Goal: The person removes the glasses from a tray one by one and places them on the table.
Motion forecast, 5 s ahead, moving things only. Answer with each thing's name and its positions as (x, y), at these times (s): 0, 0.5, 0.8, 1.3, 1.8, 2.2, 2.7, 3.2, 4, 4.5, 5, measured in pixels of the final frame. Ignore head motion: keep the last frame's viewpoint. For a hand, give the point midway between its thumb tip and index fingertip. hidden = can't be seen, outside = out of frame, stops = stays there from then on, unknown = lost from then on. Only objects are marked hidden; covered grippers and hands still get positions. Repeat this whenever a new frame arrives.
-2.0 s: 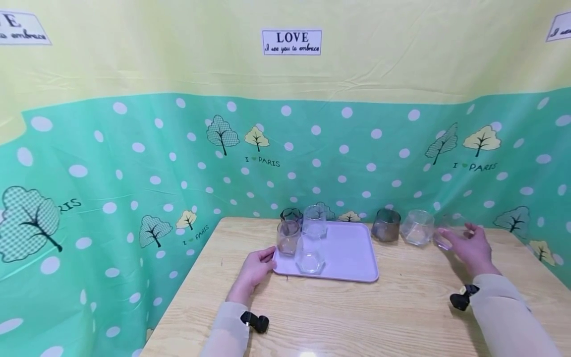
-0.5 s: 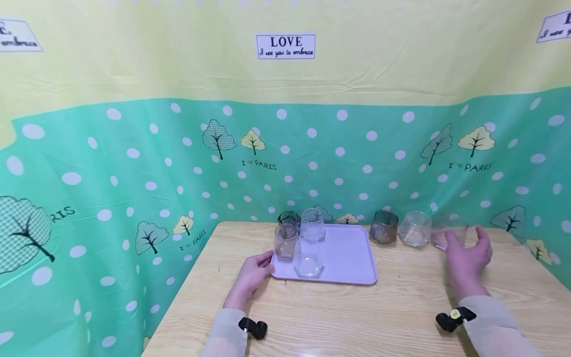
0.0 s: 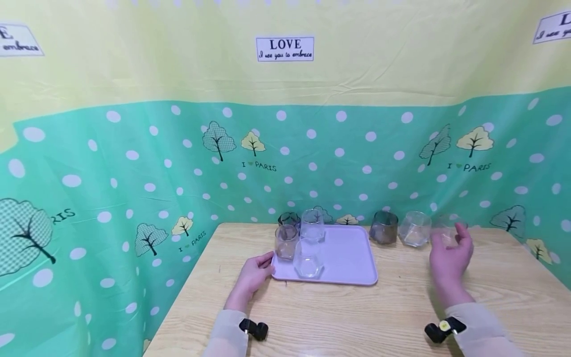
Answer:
right hand: (448, 228) (416, 233) (395, 238) (360, 244) (331, 248) (312, 252) (307, 254) (304, 250) (305, 251) (307, 251) (310, 251)

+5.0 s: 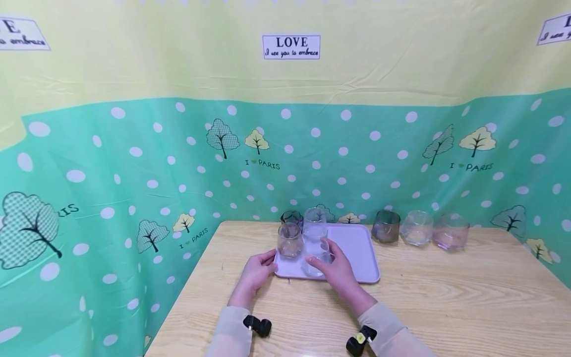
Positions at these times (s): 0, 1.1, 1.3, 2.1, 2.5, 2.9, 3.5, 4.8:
clear faceted glass: (316, 260) (333, 259) (344, 259) (373, 262) (402, 267) (425, 271) (465, 272) (494, 245)
right hand: (313, 249) (333, 249) (345, 250) (377, 254) (408, 258) (432, 261) (475, 259) (503, 233)

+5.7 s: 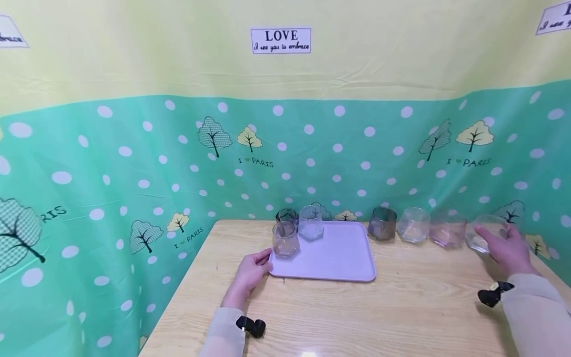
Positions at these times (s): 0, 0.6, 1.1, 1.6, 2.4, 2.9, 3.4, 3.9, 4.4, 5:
right hand: (499, 228) (500, 227) (510, 228) (510, 228) (485, 229) (461, 229) (437, 231) (416, 228) (378, 232) (361, 236)

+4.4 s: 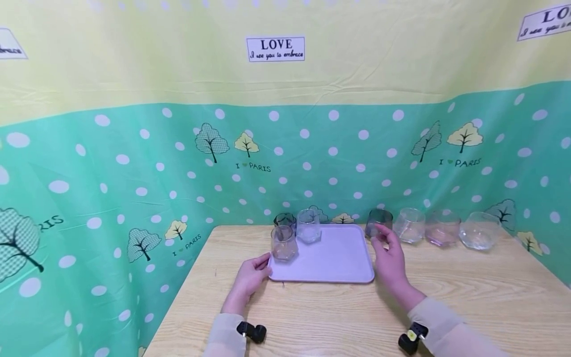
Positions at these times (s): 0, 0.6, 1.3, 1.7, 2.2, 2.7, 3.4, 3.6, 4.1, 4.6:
right hand: (374, 233) (359, 237) (334, 247) (318, 253) (308, 250) (303, 246) (299, 245) (297, 246) (288, 246) (284, 244)

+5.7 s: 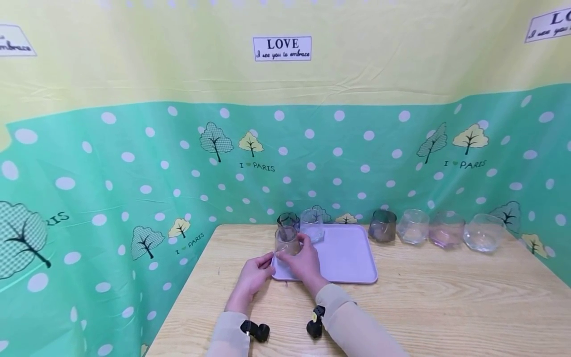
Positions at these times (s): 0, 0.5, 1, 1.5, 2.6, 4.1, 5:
amber faceted glass: (287, 244) (287, 245) (289, 245) (299, 247) (345, 257) (395, 266) (397, 263)
right hand: (285, 246) (286, 245) (287, 245) (297, 246) (343, 259) (394, 264) (398, 257)

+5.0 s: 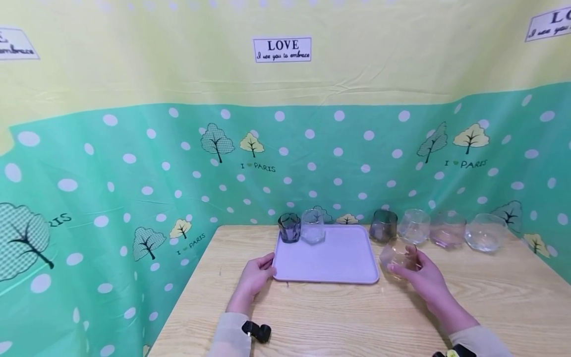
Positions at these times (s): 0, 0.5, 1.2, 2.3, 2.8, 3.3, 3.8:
right hand: (399, 257) (398, 259) (399, 260) (401, 258) (403, 250) (387, 245) (349, 240)

